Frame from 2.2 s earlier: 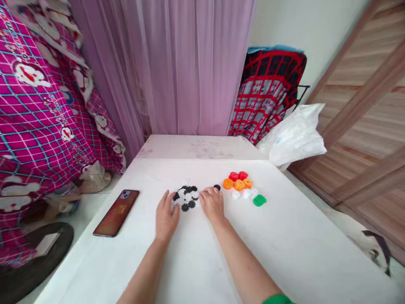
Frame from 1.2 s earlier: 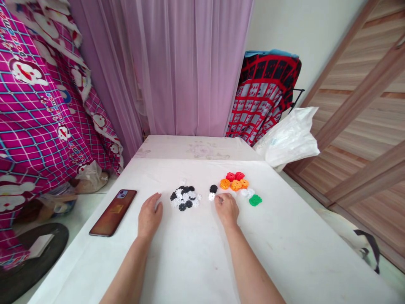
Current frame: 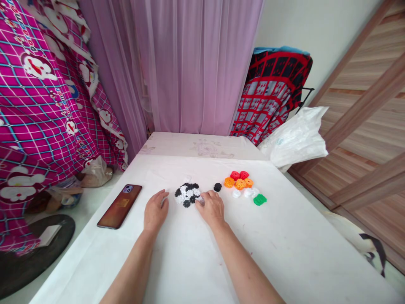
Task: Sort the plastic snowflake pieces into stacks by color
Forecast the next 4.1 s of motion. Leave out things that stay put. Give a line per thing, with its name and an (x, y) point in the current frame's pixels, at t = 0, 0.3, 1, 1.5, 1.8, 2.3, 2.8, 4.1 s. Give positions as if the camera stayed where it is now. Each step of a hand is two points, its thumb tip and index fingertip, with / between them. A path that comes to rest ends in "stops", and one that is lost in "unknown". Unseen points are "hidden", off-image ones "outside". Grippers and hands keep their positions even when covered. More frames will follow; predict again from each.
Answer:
white snowflake piece: (200, 198) (205, 196) (215, 194) (215, 194) hidden hidden hidden hidden
right hand: (199, 201)/(201, 197) (206, 199)/(207, 197) (217, 195)/(219, 193) (214, 196)/(214, 192) (197, 195)/(200, 191) (198, 196)/(200, 193) (205, 191)/(206, 188) (202, 203)/(204, 203)

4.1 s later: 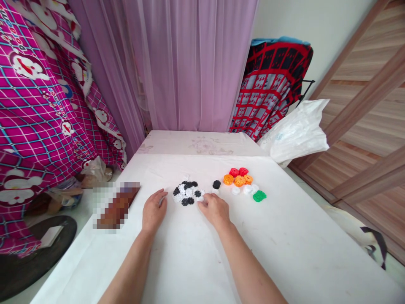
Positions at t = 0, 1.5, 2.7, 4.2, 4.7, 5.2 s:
white snowflake piece: (200, 198) (202, 192) (200, 192) (215, 191) (215, 191) hidden
right hand: (201, 202)/(203, 201) (203, 194)/(201, 188) (204, 191)/(201, 191) (214, 193)/(216, 190) (217, 190)/(218, 187) (223, 185)/(212, 183)

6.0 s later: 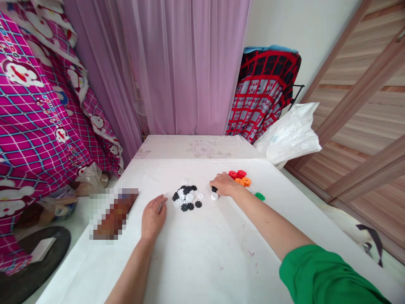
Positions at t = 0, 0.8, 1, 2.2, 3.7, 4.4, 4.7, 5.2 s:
white snowflake piece: (200, 197) (200, 197) (200, 193) (215, 194) hidden hidden hidden hidden
stack of white snowflake pieces: (214, 196) (214, 196) (214, 196) (214, 196) (220, 195) (228, 195) stops
right hand: (218, 190)/(214, 190) (217, 186)/(209, 183) (205, 193)/(203, 192) (215, 196)/(216, 194) (215, 205)/(215, 201) (223, 203)/(220, 203) (224, 203)/(222, 203) (190, 198)/(191, 195)

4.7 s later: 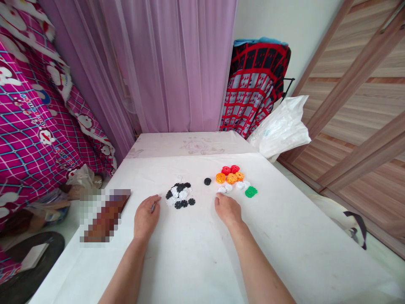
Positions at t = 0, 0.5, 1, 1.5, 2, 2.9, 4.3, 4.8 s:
white snowflake piece: (184, 194) (183, 193) (205, 194) hidden hidden hidden hidden hidden
white snowflake piece: hidden hidden (185, 195) (185, 195) (185, 195) (210, 194) hidden hidden
black snowflake piece: (192, 201) (192, 201) (192, 201) (192, 201) (192, 201) (192, 201) (198, 188) (198, 188)
right hand: (218, 199)/(216, 198) (184, 196)/(185, 192) (207, 196)/(207, 193) (186, 199)/(186, 195) (187, 197)/(186, 189) (210, 196)/(208, 190) (200, 190)/(201, 190) (199, 194)/(198, 193)

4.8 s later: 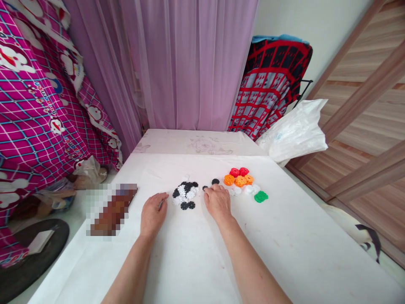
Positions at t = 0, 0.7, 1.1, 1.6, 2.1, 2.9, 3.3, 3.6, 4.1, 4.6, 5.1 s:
black snowflake piece: (205, 188) (204, 189) (217, 179) (215, 180) hidden hidden hidden hidden hidden hidden hidden
black snowflake piece: (195, 184) (195, 184) (195, 184) (195, 184) (195, 184) (201, 185) stops
right hand: (206, 194)/(205, 193) (204, 190)/(207, 188) (219, 181)/(221, 180) (224, 182)/(221, 182) (197, 187)/(197, 184) (205, 192)/(201, 189) (213, 191)/(209, 189) (213, 197)/(209, 198) (204, 193)/(202, 193) (192, 191)/(190, 187) (192, 189)/(192, 182)

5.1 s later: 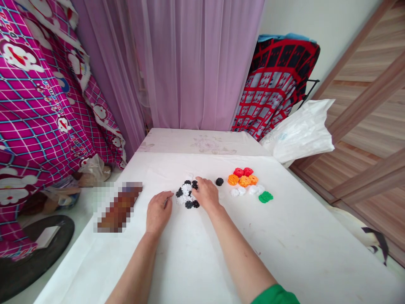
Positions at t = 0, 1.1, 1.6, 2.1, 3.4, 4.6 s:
black snowflake piece: (195, 184) (209, 181) (209, 182) (209, 182) (209, 182) hidden
pair of black snowflake pieces: (192, 204) (192, 204) (192, 204) (192, 204) (192, 204) (209, 182)
right hand: (196, 188)/(196, 181) (211, 183)/(211, 177) (208, 195)/(205, 196) (197, 207)/(196, 202) (188, 205)/(193, 203) (210, 182)/(211, 179)

